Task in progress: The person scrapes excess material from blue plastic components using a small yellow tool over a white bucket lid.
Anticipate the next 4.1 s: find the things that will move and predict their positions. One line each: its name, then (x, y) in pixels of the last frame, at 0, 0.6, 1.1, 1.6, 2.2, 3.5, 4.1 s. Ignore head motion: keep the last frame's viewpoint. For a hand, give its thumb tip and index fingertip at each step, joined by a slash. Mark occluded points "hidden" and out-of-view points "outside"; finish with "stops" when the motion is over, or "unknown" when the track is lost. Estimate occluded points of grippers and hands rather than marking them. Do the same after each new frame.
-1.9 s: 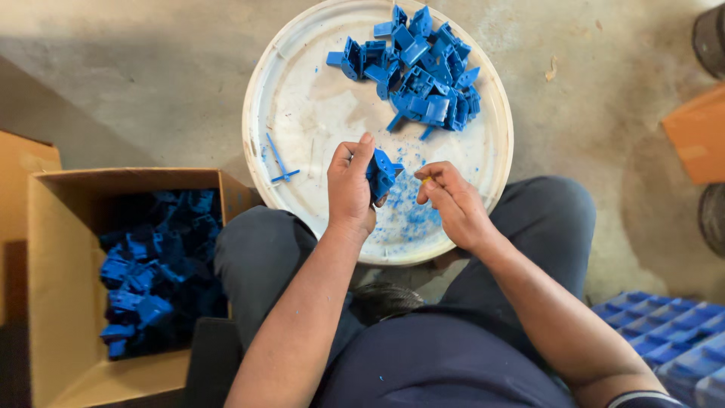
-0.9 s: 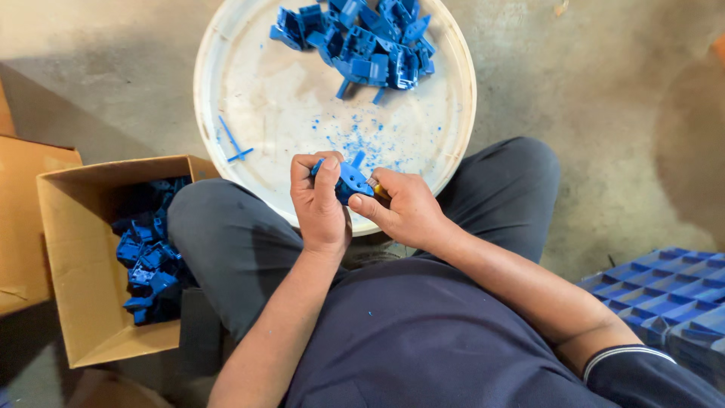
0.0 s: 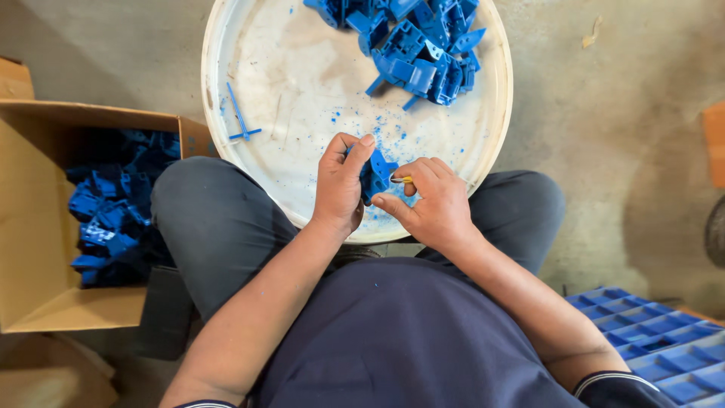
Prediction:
yellow utility knife: (407, 180) (412, 182) (403, 192) (398, 194) (395, 213) (408, 198) (406, 195)
left hand: (367, 141)/(361, 157) (370, 149)/(363, 161) (370, 147)/(363, 162) (375, 151)/(367, 164) (377, 150)/(364, 161) (383, 150)/(368, 163) (346, 142)/(356, 155)
right hand: (374, 201)/(398, 181) (391, 192)/(393, 190) (373, 216)/(394, 189) (366, 215)/(393, 191) (367, 221)/(396, 222) (381, 216)/(404, 208) (383, 218)/(394, 196)

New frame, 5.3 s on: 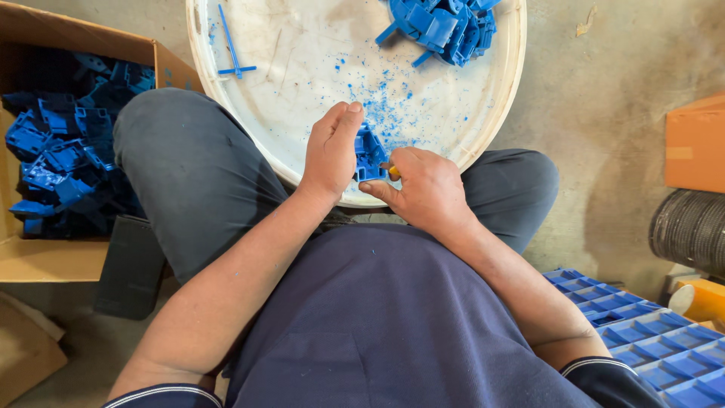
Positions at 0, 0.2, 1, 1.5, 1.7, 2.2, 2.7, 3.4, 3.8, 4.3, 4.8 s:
blue plastic component: (368, 154) (369, 154) (365, 153) (374, 154) (378, 142) (376, 141) (377, 145) stops
yellow utility knife: (393, 171) (394, 171) (394, 185) (396, 154) (409, 145) (414, 151) (410, 153) (400, 175) (406, 158) (402, 158) (395, 164)
left hand: (356, 105)/(350, 136) (356, 106)/(352, 137) (352, 101)/(350, 135) (368, 102)/(367, 139) (363, 103)/(364, 141) (351, 104)/(371, 128) (354, 106)/(375, 132) (378, 108)/(349, 142) (371, 104)/(345, 141) stops
right hand: (361, 189)/(394, 173) (362, 187)/(395, 172) (368, 197)/(400, 194) (379, 159)/(385, 173) (388, 145)/(397, 163) (391, 148)/(406, 168) (389, 154)/(404, 171) (382, 158)/(378, 170) (374, 192)/(397, 156) (370, 183)/(399, 160) (367, 181)/(393, 165)

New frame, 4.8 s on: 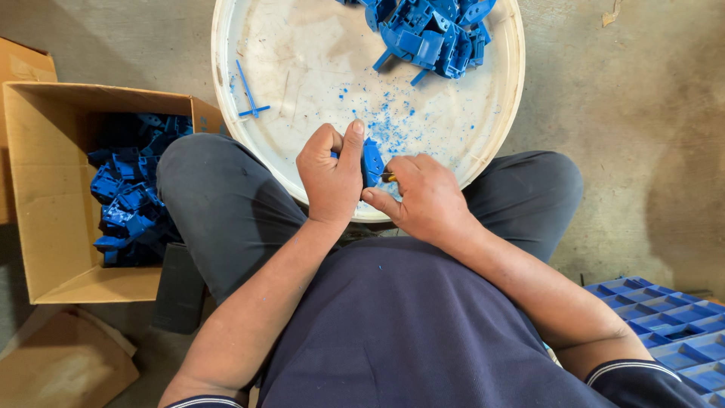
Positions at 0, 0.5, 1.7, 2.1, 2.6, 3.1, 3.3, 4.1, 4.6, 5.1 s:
blue plastic component: (370, 163) (367, 172) (370, 168) (372, 173) (371, 154) (353, 158) stops
yellow utility knife: (391, 177) (413, 172) (413, 205) (415, 182) (402, 187) (388, 182) (380, 183) (381, 182) (383, 176) (378, 181)
left hand: (359, 123)/(340, 161) (348, 124)/(339, 157) (380, 186)/(374, 159) (378, 179)/(374, 176) (357, 128)/(359, 139) (347, 137)/(342, 143) (349, 139)/(344, 147) (342, 138)/(339, 145) (343, 129)/(338, 147) (346, 124)/(344, 132)
right hand: (365, 196)/(390, 178) (381, 187)/(394, 153) (396, 162)/(394, 182) (397, 162)/(391, 167) (385, 157)/(384, 158) (395, 196)/(388, 185) (384, 193)/(381, 190) (386, 196)/(382, 183) (387, 189)/(384, 172) (388, 198)/(378, 171)

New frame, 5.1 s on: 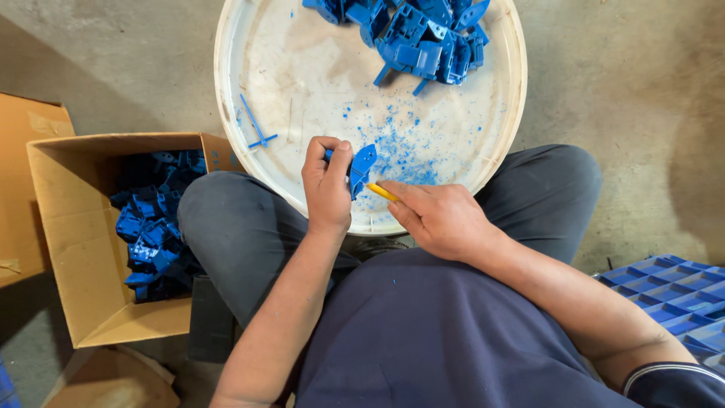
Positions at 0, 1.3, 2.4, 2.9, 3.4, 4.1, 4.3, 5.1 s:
blue plastic component: (360, 169) (359, 176) (387, 137) (385, 167) (366, 181) (368, 193) (367, 192) (366, 182)
yellow utility knife: (383, 193) (391, 195) hidden (408, 149) (409, 179) (387, 201) (388, 201) (387, 190)
left hand: (346, 141)/(345, 148) (342, 160)/(339, 166) (391, 155)/(388, 151) (369, 157)/(372, 149) (389, 212)/(376, 167) (384, 221)/(383, 181) (386, 222)/(384, 183) (396, 201)/(381, 173)
right hand: (395, 208)/(383, 183) (390, 205)/(375, 178) (415, 194)/(403, 173) (403, 170)/(410, 180) (409, 185)/(402, 167) (395, 209)/(395, 196) (395, 209)/(394, 195) (400, 199)/(395, 182)

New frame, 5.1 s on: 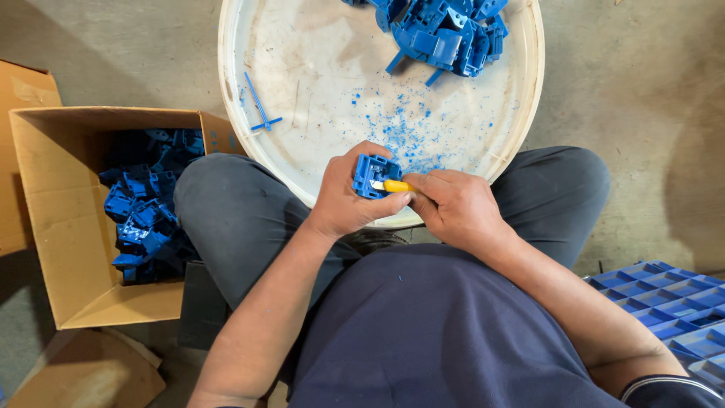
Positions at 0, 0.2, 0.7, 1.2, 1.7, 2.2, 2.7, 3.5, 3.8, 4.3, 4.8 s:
yellow utility knife: (397, 186) (398, 182) (402, 173) (411, 188) stops
left hand: (407, 198)/(392, 168) (409, 195)/(393, 165) (419, 184)/(387, 156) (408, 206)/(392, 166) (406, 204)/(394, 167) (407, 202)/(393, 168) (408, 190)/(392, 163) (395, 192)/(391, 162) stops
right hand: (409, 196)/(406, 179) (413, 193)/(406, 176) (417, 183)/(409, 167) (417, 197)/(416, 185) (414, 196)/(413, 183) (413, 194)/(410, 181) (414, 187)/(411, 177) (416, 186)/(420, 187) stops

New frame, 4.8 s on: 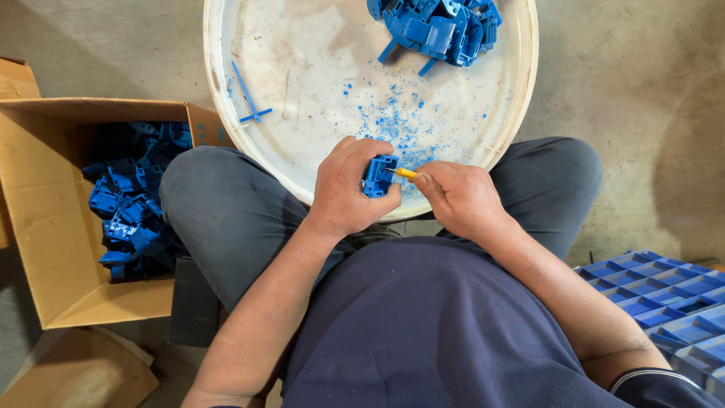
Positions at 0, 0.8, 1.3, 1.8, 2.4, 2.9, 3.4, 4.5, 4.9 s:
left hand: (394, 184)/(391, 154) (397, 188)/(388, 156) (414, 183)/(387, 152) (417, 186)/(389, 149) (417, 188)/(387, 149) (414, 182)/(386, 151) (410, 178)/(386, 149) (409, 187)/(390, 154) (407, 190)/(390, 158)
right hand: (415, 177)/(416, 178) (410, 183)/(405, 170) (420, 175)/(408, 146) (414, 171)/(411, 171) (411, 174)/(408, 176) (409, 180)/(407, 182) (411, 180)/(405, 164) stops

